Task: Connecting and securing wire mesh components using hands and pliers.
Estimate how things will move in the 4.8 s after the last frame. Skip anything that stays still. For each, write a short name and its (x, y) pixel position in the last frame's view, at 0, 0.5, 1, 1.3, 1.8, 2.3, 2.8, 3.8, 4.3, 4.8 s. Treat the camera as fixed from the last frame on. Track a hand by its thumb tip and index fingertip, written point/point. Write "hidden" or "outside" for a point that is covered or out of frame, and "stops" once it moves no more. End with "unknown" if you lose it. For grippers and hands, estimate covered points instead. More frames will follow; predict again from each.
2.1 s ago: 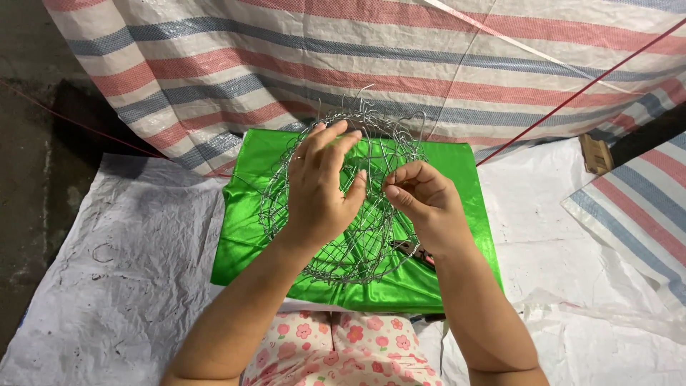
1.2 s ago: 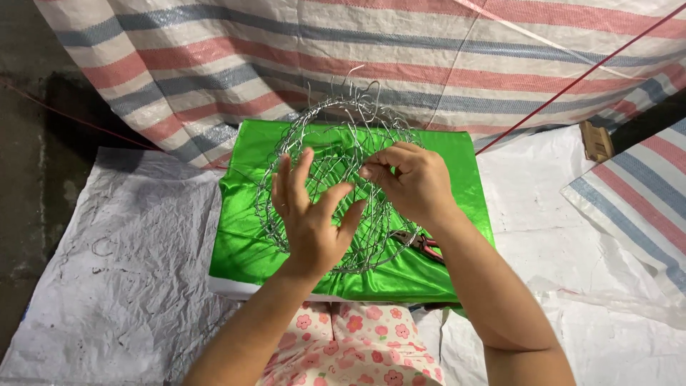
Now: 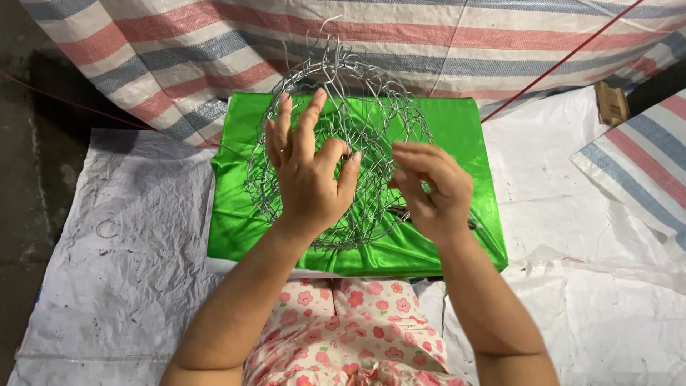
left hand: (361, 151)/(345, 156) (367, 148)/(344, 153) (362, 146)/(341, 154) (369, 152)/(345, 151) (356, 175)/(349, 151) (351, 173)/(353, 133) (349, 169)/(351, 139) (344, 164)/(337, 155) (344, 166)/(344, 162) (348, 162)/(345, 157)
right hand: (399, 167)/(395, 153) (349, 237)/(379, 213) (348, 234)/(376, 211) (372, 219)/(382, 211) (369, 195)/(373, 174) (371, 186)/(370, 159) (364, 191)/(360, 144) (385, 156)/(350, 124) (369, 123)/(352, 124) (358, 130)/(352, 122)

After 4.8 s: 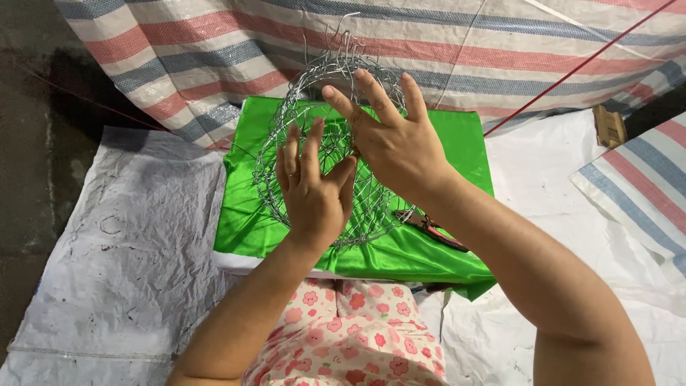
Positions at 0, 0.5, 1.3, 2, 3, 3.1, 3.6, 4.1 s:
left hand: (357, 166)/(354, 161) (377, 186)/(357, 166) (371, 188)/(359, 191) (373, 183)/(363, 186) (365, 186)/(352, 193) (365, 187)/(352, 196) (364, 187)/(351, 192) (369, 191)/(357, 194)
right hand: (367, 136)/(361, 128) (358, 143)/(368, 143) (358, 148)/(358, 135) (360, 154)/(369, 156) (393, 188)/(381, 175) (395, 188)/(382, 177) (383, 181)/(366, 169) (368, 171)/(357, 150)

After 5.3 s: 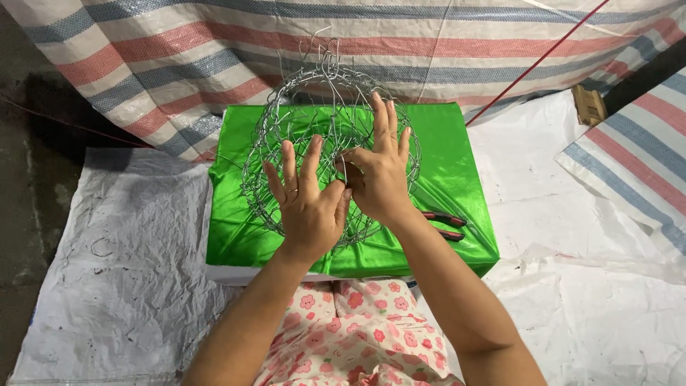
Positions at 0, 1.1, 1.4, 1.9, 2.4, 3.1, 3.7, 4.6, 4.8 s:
left hand: (352, 186)/(341, 190) (344, 184)/(339, 166) (343, 173)/(342, 159) (345, 173)/(338, 159) (348, 170)/(345, 163) (351, 169)/(347, 167) (340, 202)/(326, 177) (340, 184)/(332, 176) (335, 184)/(337, 184)
right hand: (336, 164)/(338, 158) (357, 176)/(340, 159) (357, 186)/(369, 161) (362, 183)/(369, 173) (363, 184)/(368, 177) (366, 186)/(362, 181) (344, 164)/(344, 165) (337, 161)/(341, 163) (343, 158)/(344, 162)

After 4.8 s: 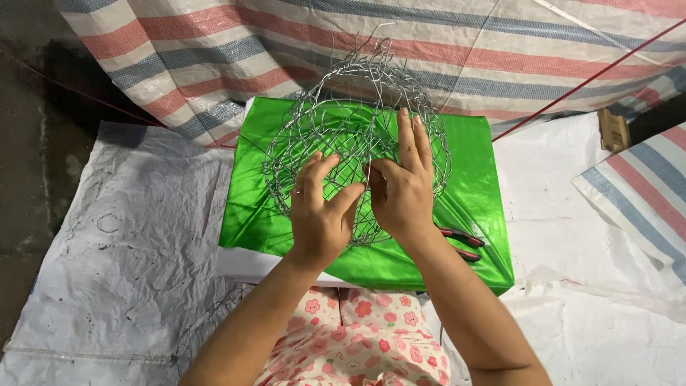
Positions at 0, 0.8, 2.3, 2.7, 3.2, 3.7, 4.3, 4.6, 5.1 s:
green satin cloth: (368, 193) (368, 193) (367, 196) (362, 197) (363, 202) (364, 200) (356, 208) (352, 208) (367, 200)
left hand: (360, 189)/(362, 189) (361, 195)/(360, 202) (280, 242)/(249, 215) (280, 256)/(268, 241) (228, 293)/(227, 288) (238, 204)/(228, 201) (212, 172)/(213, 181) (185, 180)/(190, 184) (220, 192)/(203, 187)
right hand: (370, 162)/(370, 165) (364, 158)/(366, 164) (417, 220)/(428, 205) (406, 198)/(392, 210) (457, 194)/(447, 214) (477, 197)/(454, 202) (468, 190)/(447, 210) (461, 191)/(443, 210) (454, 194)/(438, 214)

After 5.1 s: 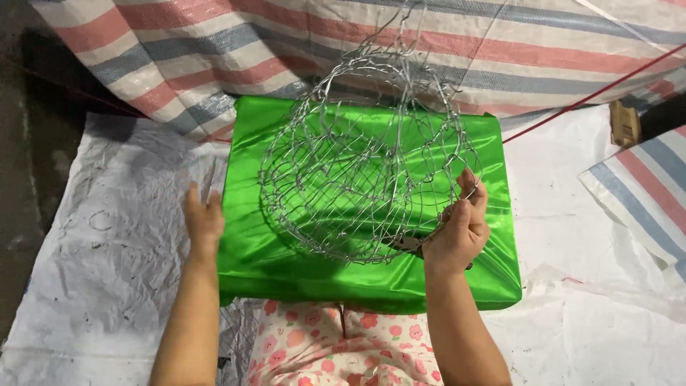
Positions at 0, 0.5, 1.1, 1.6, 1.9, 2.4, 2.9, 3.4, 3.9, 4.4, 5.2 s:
left hand: (215, 190)/(197, 183) (223, 213)/(208, 199) (355, 218)/(354, 201) (361, 195)/(361, 181) (373, 181)/(367, 149) (368, 176)/(366, 159) (363, 170)/(364, 157) (373, 164)/(368, 159) (365, 180)/(363, 174) (384, 185)/(367, 185) (385, 184)/(366, 188)
right hand: (465, 200)/(446, 219) (463, 197)/(445, 211) (438, 203)/(436, 211) (390, 216)/(395, 208) (387, 215)/(393, 183) (377, 199)/(373, 162) (375, 198)/(373, 163) (394, 193)/(406, 155) (403, 190)/(410, 153) (406, 177)/(390, 157) (398, 166)/(382, 161)

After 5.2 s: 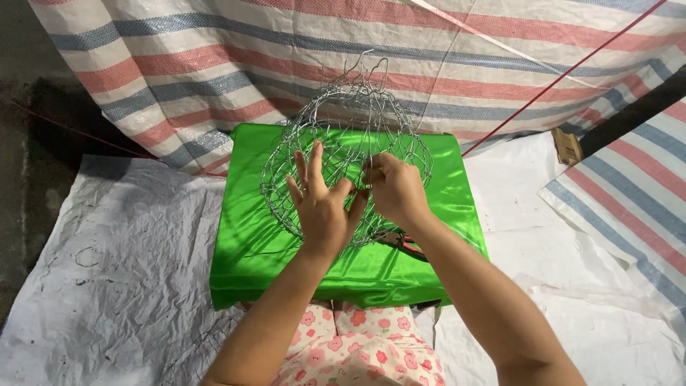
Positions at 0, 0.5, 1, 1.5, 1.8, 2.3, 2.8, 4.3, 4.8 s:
silver wire mesh basket: (347, 165) (342, 165) (342, 164) (344, 164) (345, 165) (343, 165) (343, 165) (357, 173) (367, 174)
left hand: (368, 189)/(352, 195) (365, 189)/(353, 197) (366, 189)/(351, 196) (365, 190)/(355, 192) (364, 194)/(355, 194) (359, 199)/(356, 195) (364, 196)/(355, 204) (355, 197)/(354, 191) (357, 187)/(355, 194)
right hand: (378, 173)/(365, 171) (376, 170)/(364, 166) (374, 168)/(364, 169) (374, 183)/(372, 191) (378, 181)/(375, 177) (374, 177)/(366, 178) (376, 174)/(364, 176) (381, 203)/(370, 196) (384, 203)/(375, 198)

